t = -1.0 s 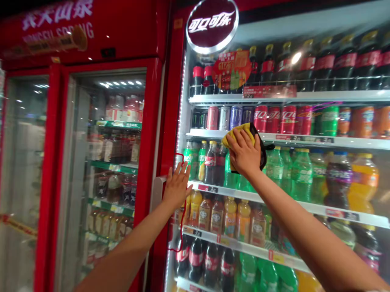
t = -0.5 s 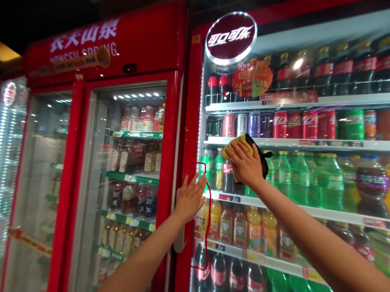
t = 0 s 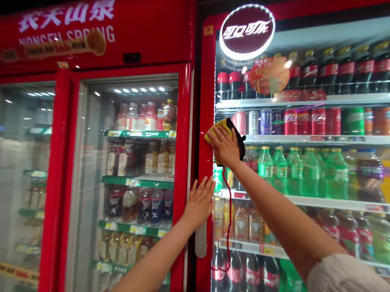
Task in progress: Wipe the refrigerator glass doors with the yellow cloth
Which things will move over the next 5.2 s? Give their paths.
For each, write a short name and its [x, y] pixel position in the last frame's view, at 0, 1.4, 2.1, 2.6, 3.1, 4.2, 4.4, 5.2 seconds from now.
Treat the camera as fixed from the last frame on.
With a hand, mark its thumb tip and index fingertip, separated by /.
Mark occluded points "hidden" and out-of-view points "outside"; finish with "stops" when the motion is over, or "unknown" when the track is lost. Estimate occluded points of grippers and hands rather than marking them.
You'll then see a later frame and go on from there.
yellow and black cleaning cloth: [225, 140] [220, 147] [235, 230] [219, 204] [218, 230] [213, 219] [211, 231] [213, 223]
left hand: [214, 202]/[216, 181] [207, 211]/[207, 193] [211, 221]/[210, 199] [208, 253]/[209, 228] [202, 278]/[205, 249] [197, 264]/[202, 235] [187, 264]/[194, 235] [190, 246]/[194, 242]
right hand: [212, 143]/[207, 133] [209, 152]/[202, 142] [229, 241]/[214, 234] [215, 211]/[203, 204] [210, 243]/[199, 238] [203, 224]/[195, 213] [204, 242]/[195, 228] [204, 234]/[195, 224]

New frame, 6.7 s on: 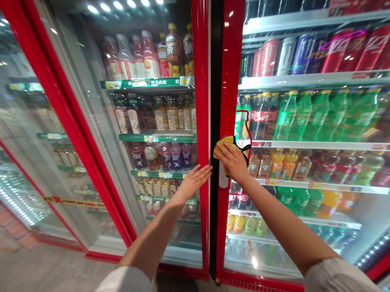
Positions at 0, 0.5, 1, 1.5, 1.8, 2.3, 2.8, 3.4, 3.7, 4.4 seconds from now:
yellow and black cleaning cloth: [229, 151] [229, 180] [201, 141] [196, 162] [174, 164] [143, 171] [114, 183] [84, 197] [80, 196] [82, 202]
red-framed glass refrigerator door: [151, 146] [151, 146] [151, 146] [151, 146] [151, 146] [151, 146] [151, 146] [151, 146] [151, 146] [149, 156]
left hand: [202, 180]/[212, 174] [189, 187]/[204, 179] [186, 185]/[199, 179] [160, 186]/[173, 178] [145, 189]/[155, 176] [114, 193]/[116, 176] [86, 181]/[88, 168] [85, 176]/[87, 168] [88, 175]/[86, 165] [84, 165]/[81, 149]
right hand: [223, 160]/[214, 153] [225, 188]/[216, 184] [199, 145]/[190, 135] [191, 167]/[183, 156] [171, 171]/[161, 160] [141, 177]/[127, 167] [109, 187]/[96, 182] [92, 184]/[99, 176] [87, 178]/[93, 178] [92, 179]/[95, 179]

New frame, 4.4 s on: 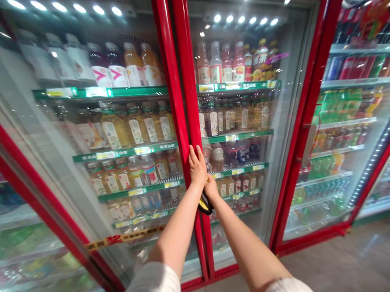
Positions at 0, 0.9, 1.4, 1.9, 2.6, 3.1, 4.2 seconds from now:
yellow and black cleaning cloth: [205, 203] [245, 244] outside hidden hidden hidden hidden
red-framed glass refrigerator door: [239, 146] [256, 158] [285, 167] [344, 185] [383, 185] [383, 154] [347, 111]
left hand: [198, 163]/[197, 146] [226, 188]/[208, 165] [288, 233]/[253, 183] [369, 283]/[369, 234] unknown
right hand: [202, 178]/[201, 178] [232, 213]/[231, 209] [330, 244]/[309, 225] unknown

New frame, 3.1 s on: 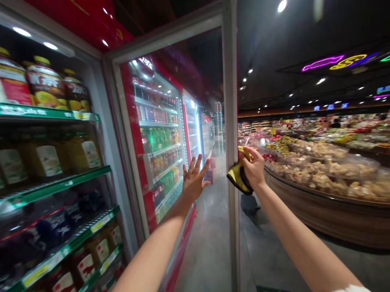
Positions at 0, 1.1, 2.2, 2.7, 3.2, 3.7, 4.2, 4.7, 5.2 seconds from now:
yellow and black cleaning cloth: [241, 173] [204, 104] [202, 98] [205, 101] [207, 104] [194, 106] [187, 107] [169, 106] [160, 107]
red-framed glass refrigerator door: [180, 178] [158, 156] [159, 160] stops
left hand: [207, 181]/[209, 160] [185, 122]/[185, 109] [184, 111]/[182, 98] [175, 115]/[177, 103] [166, 115]/[161, 101] [166, 116]/[163, 103] [158, 128]/[153, 114] [156, 133]/[149, 119] [156, 135]/[147, 121]
right hand: [240, 152]/[241, 148] [200, 109]/[196, 97] [199, 97]/[192, 89] [204, 102]/[198, 92] [205, 103]/[200, 94] [192, 105]/[186, 97] [185, 107]/[178, 98] [163, 105]/[158, 101] [154, 104]/[149, 101]

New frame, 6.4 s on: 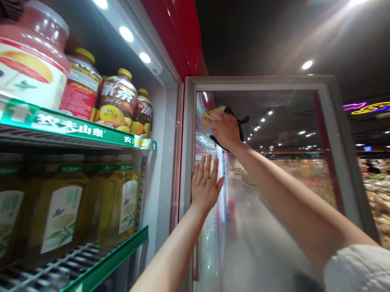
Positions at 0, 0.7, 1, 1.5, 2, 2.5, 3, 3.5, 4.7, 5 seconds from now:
yellow and black cleaning cloth: [219, 124] [216, 136] [212, 136] [212, 135] [217, 132] [246, 130] [270, 132] [289, 128] [328, 142] [351, 134]
red-framed glass refrigerator door: [265, 235] [265, 235] [265, 235] [265, 235] [265, 235] [265, 235] [268, 227] [267, 220] [278, 201] [281, 198]
left hand: [222, 176]/[217, 158] [222, 177]/[218, 159] [222, 177]/[216, 159] [221, 177]/[222, 159] [221, 176]/[225, 159] [231, 173]/[237, 156] [252, 171]/[260, 154] [268, 172]/[277, 154] [305, 177]/[319, 160] [321, 176]/[333, 158]
right hand: [212, 126]/[203, 122] [209, 140]/[200, 141] [204, 140]/[195, 139] [205, 140]/[195, 132] [212, 143]/[204, 134] [242, 139]/[231, 133] [268, 138]/[256, 131] [285, 133]/[275, 122] [323, 142]/[308, 133] [341, 138]/[331, 129]

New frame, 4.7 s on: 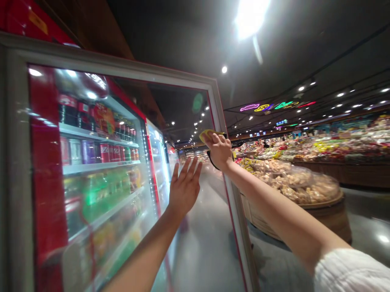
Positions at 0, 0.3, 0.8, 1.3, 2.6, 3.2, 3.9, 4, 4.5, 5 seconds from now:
yellow and black cleaning cloth: [213, 143] [225, 136] [221, 120] [228, 156] [221, 120] [233, 159] [228, 143] [228, 142] [220, 162] [216, 176]
left hand: [196, 180]/[203, 162] [208, 175]/[213, 159] [208, 176]/[213, 159] [208, 176]/[214, 159] [208, 176]/[213, 160] [210, 176]/[215, 159] [209, 177]/[214, 161] [207, 180]/[214, 163] [190, 196]/[192, 175] [189, 196]/[191, 176]
right hand: [210, 144]/[201, 136] [220, 139]/[215, 132] [221, 119]/[216, 110] [228, 154]/[223, 146] [219, 115]/[216, 107] [232, 155]/[228, 146] [225, 142]/[217, 133] [220, 145]/[212, 135] [208, 167]/[204, 153] [207, 182]/[201, 168]

